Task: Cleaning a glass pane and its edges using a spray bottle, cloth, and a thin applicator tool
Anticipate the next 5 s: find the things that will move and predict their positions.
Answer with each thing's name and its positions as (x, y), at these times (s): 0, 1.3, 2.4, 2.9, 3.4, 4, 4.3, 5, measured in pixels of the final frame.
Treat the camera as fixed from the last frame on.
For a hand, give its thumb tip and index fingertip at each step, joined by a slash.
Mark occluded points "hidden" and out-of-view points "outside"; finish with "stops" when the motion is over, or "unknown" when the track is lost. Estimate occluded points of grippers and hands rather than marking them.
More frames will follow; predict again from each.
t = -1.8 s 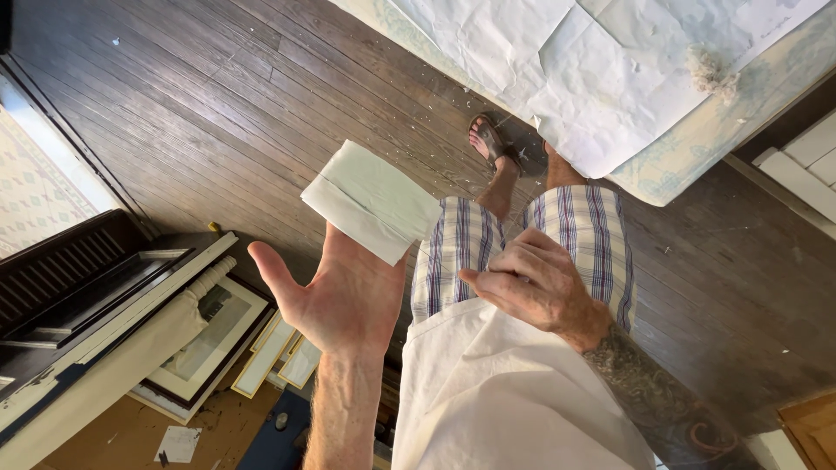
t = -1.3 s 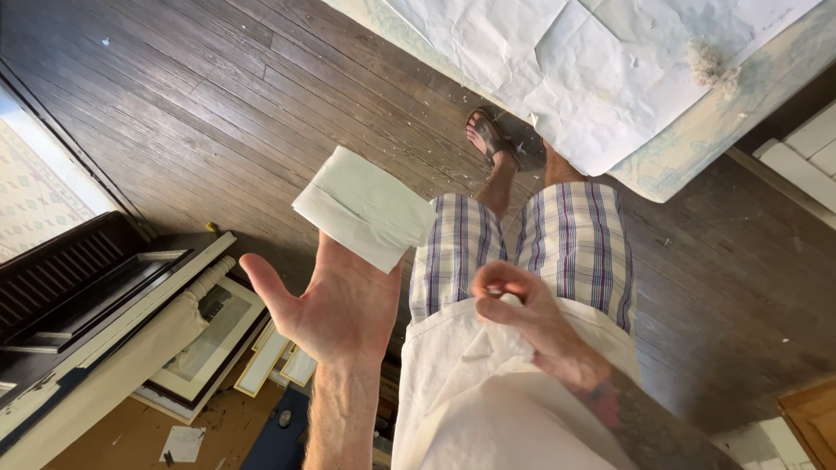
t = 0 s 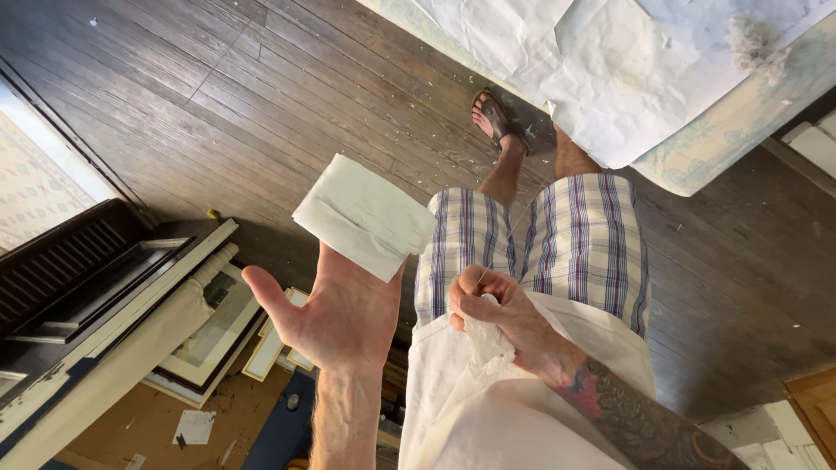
clear glass pane: (405, 111) (389, 111) stops
crumpled white tissue: (487, 339) (507, 342) (485, 347) (478, 352) (477, 347) stops
right hand: (460, 302)/(476, 302) (462, 301)/(469, 307) (458, 307)/(475, 305) (456, 294)/(456, 300) stops

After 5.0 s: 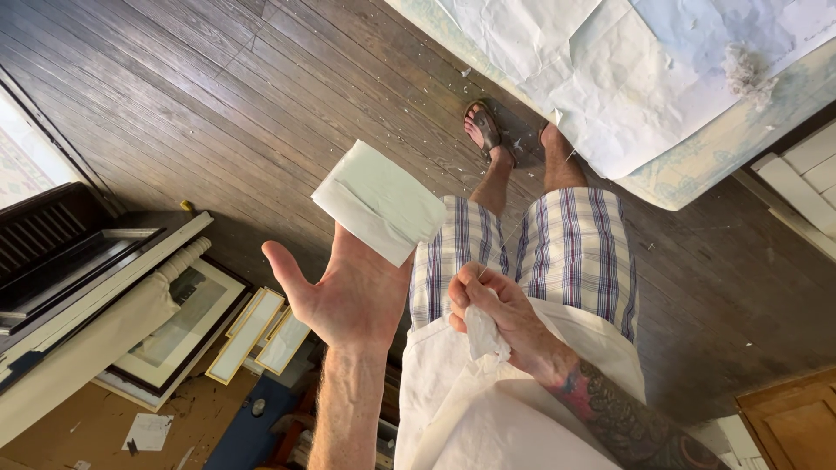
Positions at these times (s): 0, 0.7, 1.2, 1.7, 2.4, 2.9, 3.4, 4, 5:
clear glass pane: (418, 101) (416, 98) (418, 99) (419, 98) (408, 94) (434, 77) (450, 69) (459, 65) (441, 78)
folded white paper towel: (378, 201) (377, 200) (377, 201) (378, 201) (376, 200) (385, 185) (404, 166) (408, 163) (386, 185)
crumpled white tissue: (485, 337) (484, 336) (488, 331) (490, 330) (502, 331) (568, 313) (589, 303) (598, 297) (541, 279)
left hand: (266, 245)/(361, 171) (266, 245)/(361, 171) (266, 245)/(361, 170) (267, 246)/(362, 171) (269, 241)/(362, 168) (289, 228)/(377, 146) (305, 208)/(404, 112) (298, 210)/(408, 107) (292, 219)/(376, 144)
right hand: (468, 280)/(465, 290) (466, 286)/(470, 296) (464, 285)/(476, 291) (470, 287)/(470, 288) (488, 287)/(483, 285) (514, 304)/(545, 295) (528, 266)/(557, 274) (534, 268)/(570, 273) (538, 274)/(539, 272)

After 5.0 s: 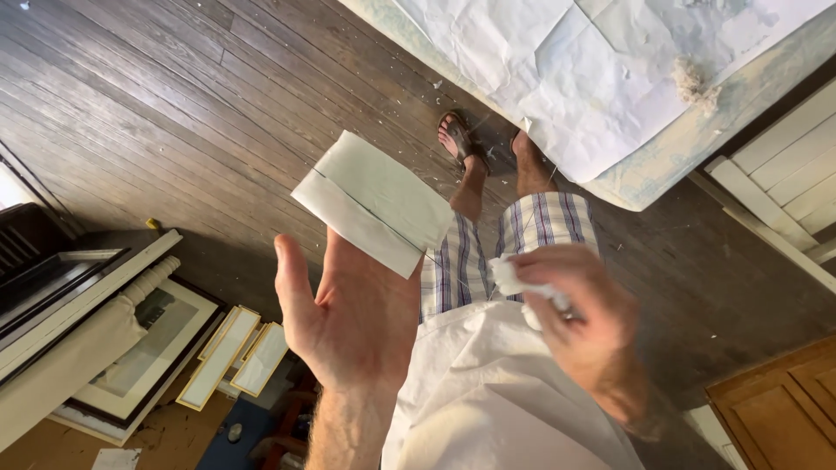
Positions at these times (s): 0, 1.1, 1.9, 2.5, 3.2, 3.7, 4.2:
clear glass pane: (425, 98) (401, 106) (397, 109) (398, 111) (396, 111) (397, 109) (426, 84)
folded white paper towel: (374, 202) (359, 203) (357, 202) (358, 206) (356, 204) (356, 203) (383, 195)
crumpled white tissue: (525, 287) (489, 344) (482, 359) (481, 363) (464, 352) (464, 349) (524, 324)
left hand: (280, 240)/(361, 162) (279, 241)/(349, 177) (278, 242)/(348, 179) (276, 243)/(347, 182) (277, 240)/(346, 184) (277, 238)/(344, 183) (349, 230)/(355, 176)
right hand: (522, 282)/(523, 281) (470, 296)/(468, 301) (467, 298)/(476, 315) (467, 301)/(470, 313) (450, 299)/(450, 302) (453, 308)/(457, 306) (509, 307)/(541, 285)

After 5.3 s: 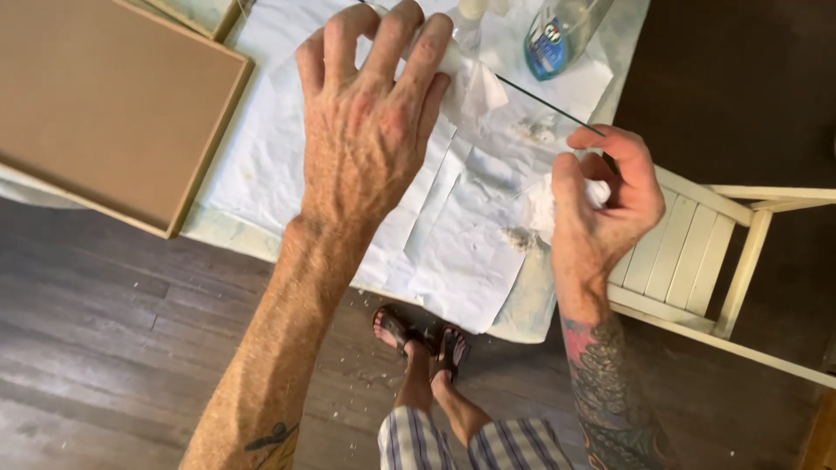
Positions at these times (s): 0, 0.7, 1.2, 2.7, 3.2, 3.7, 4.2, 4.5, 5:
clear glass pane: (411, 85) (410, 75) (401, 111) (410, 113) (406, 117) (402, 123) (372, 136) stops
folded white paper towel: (457, 72) (454, 78) (438, 111) (440, 110) (438, 115) (436, 120) (423, 131) (410, 147) (416, 143)
crumpled white tissue: (555, 202) (546, 199) (565, 211) (554, 210) (552, 216) (551, 223) (579, 237) (570, 231) (536, 221)
left hand: (439, 67)/(438, 20) (440, 75)/(440, 31) (428, 96)/(418, 59) (419, 91)/(414, 58) (418, 97)/(413, 63) (415, 104)/(410, 70) (414, 125)/(399, 78) (405, 140)/(395, 98) (406, 131)/(398, 96)
right hand: (568, 161)/(576, 145) (574, 156)/(585, 139) (547, 174)/(582, 170) (555, 177)/(589, 168) (550, 175)/(588, 174) (548, 187)/(587, 180) (604, 195)/(601, 194) (588, 218)/(611, 193) (554, 227)/(575, 194)

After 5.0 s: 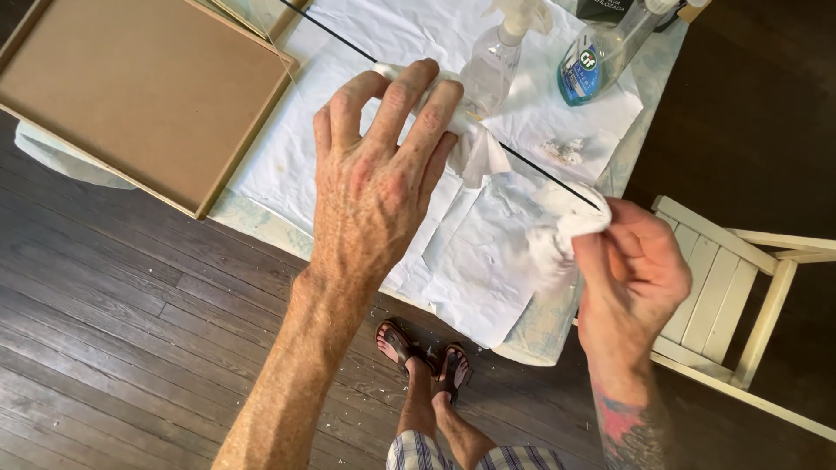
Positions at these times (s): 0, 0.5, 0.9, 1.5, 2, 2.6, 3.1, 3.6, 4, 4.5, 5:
clear glass pane: (415, 131) (412, 132) (408, 131) (409, 134) (414, 131) (412, 145) (332, 269) (333, 278) (341, 274) (341, 276) (326, 264)
folded white paper towel: (460, 133) (459, 146) (458, 140) (455, 145) (462, 146) (454, 147) (332, 292) (270, 409) (268, 414) (275, 415) (269, 407)
crumpled white tissue: (564, 228) (549, 251) (638, 241) (550, 245) (608, 274) (639, 363) (626, 329) (416, 345) (367, 425) (399, 380) (333, 390)
left hand: (451, 121)/(448, 86) (453, 132)/(446, 93) (450, 131)/(444, 93) (449, 130)/(443, 95) (449, 131)/(444, 93) (444, 137)/(439, 94) (357, 310)/(288, 275) (228, 429)/(265, 400) (232, 427)/(260, 403) (269, 419)/(278, 405) (208, 434)/(272, 393)
right hand: (583, 235)/(607, 205) (583, 226)/(647, 235) (691, 220)/(731, 201) (572, 217)/(585, 208) (654, 264)/(653, 254) (662, 321)/(634, 299) (650, 307)/(637, 289) (424, 359)/(416, 331) (376, 452)/(350, 438) (394, 431)/(381, 423) (325, 397)/(314, 415)

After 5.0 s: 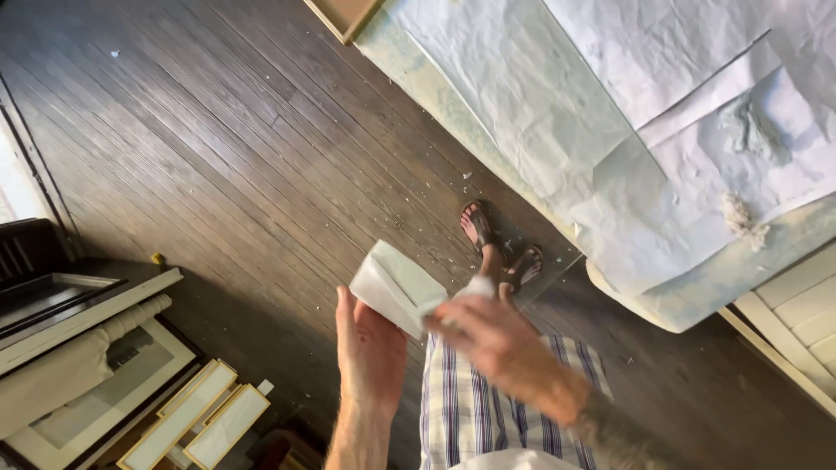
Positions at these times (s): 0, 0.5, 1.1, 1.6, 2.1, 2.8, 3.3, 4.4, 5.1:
clear glass pane: (490, 157) (470, 161) (491, 182) (492, 189) (485, 186) (618, 153) outside (623, 62) (632, 56)
folded white paper towel: (397, 287) (394, 296) (400, 298) (397, 305) (413, 301) (392, 246) (683, 63) (471, 118) (484, 104)
crumpled white tissue: (464, 296) (597, 137) (406, 113) (527, 66) (577, 267) outside (835, 392) (806, 373) outside
left hand: (344, 295)/(398, 271) (327, 300)/(390, 273) (345, 303)/(389, 271) (373, 313)/(385, 289) (397, 302)/(394, 282) (399, 287)/(393, 245) (687, 144)/(747, 112) (501, 157)/(522, 148) (513, 147)/(535, 136)
right hand: (457, 303)/(438, 310) (592, 171)/(574, 142) (447, 156)/(421, 124) (529, 75)/(516, 39) (570, 239)/(530, 235) outside (806, 328)/(796, 347) (689, 385)/(751, 356) (709, 387)/(759, 358)

